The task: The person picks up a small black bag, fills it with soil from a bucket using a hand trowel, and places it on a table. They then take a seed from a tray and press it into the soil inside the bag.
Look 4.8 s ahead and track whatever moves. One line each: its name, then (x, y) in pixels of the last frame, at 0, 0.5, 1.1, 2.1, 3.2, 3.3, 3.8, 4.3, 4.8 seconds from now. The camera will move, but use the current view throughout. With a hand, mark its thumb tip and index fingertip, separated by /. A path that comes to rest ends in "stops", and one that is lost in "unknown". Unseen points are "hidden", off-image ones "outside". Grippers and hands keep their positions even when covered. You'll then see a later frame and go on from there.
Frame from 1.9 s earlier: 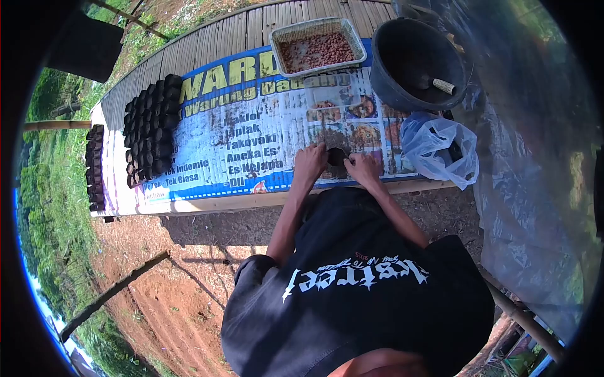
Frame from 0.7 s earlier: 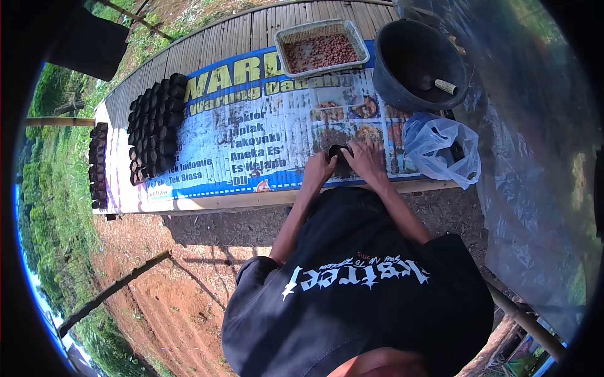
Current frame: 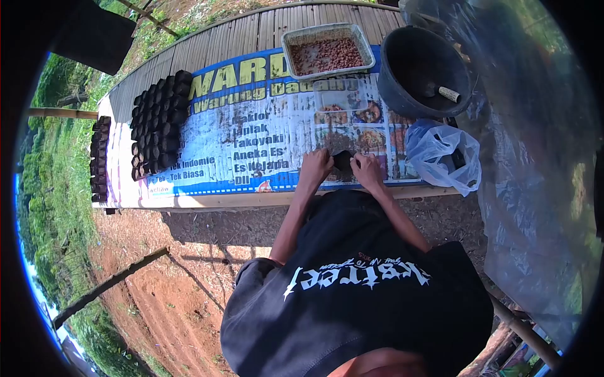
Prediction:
small black soil-filled bag: (343, 161) (340, 162) (342, 157) (282, 171) (186, 130) (185, 131) (180, 129) stops
left hand: (332, 156)/(325, 160) (329, 171)/(325, 156) (333, 173)/(327, 162) (280, 185)/(270, 177) (185, 139)/(181, 138) (185, 139)/(181, 138) (185, 139)/(180, 139) (217, 152)/(224, 157) (251, 146)/(261, 155)
right hand: (351, 159)/(356, 163) (344, 172)/(347, 150) (343, 175)/(347, 151) (287, 184)/(282, 163) (193, 135)/(189, 122) (191, 135)/(188, 122) (185, 134)/(184, 122) (260, 151)/(255, 146) (315, 148)/(306, 141)

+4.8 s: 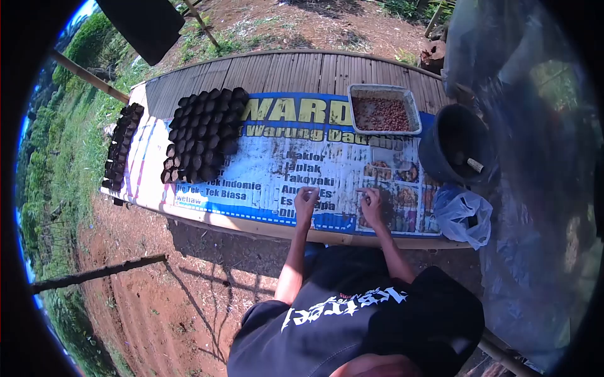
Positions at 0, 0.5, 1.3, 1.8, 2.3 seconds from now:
empty black planting bag: hidden hidden (465, 201) (499, 200) (472, 146)
left hand: (313, 185)/(318, 195) (432, 207)/(424, 198) (473, 215)/(472, 202) (482, 183)/(480, 176) (467, 145)/(466, 137)
right hand: (365, 198)/(359, 190) (463, 217)/(463, 213) (464, 206)/(462, 199) (505, 213)/(503, 205) (475, 150)/(480, 141)

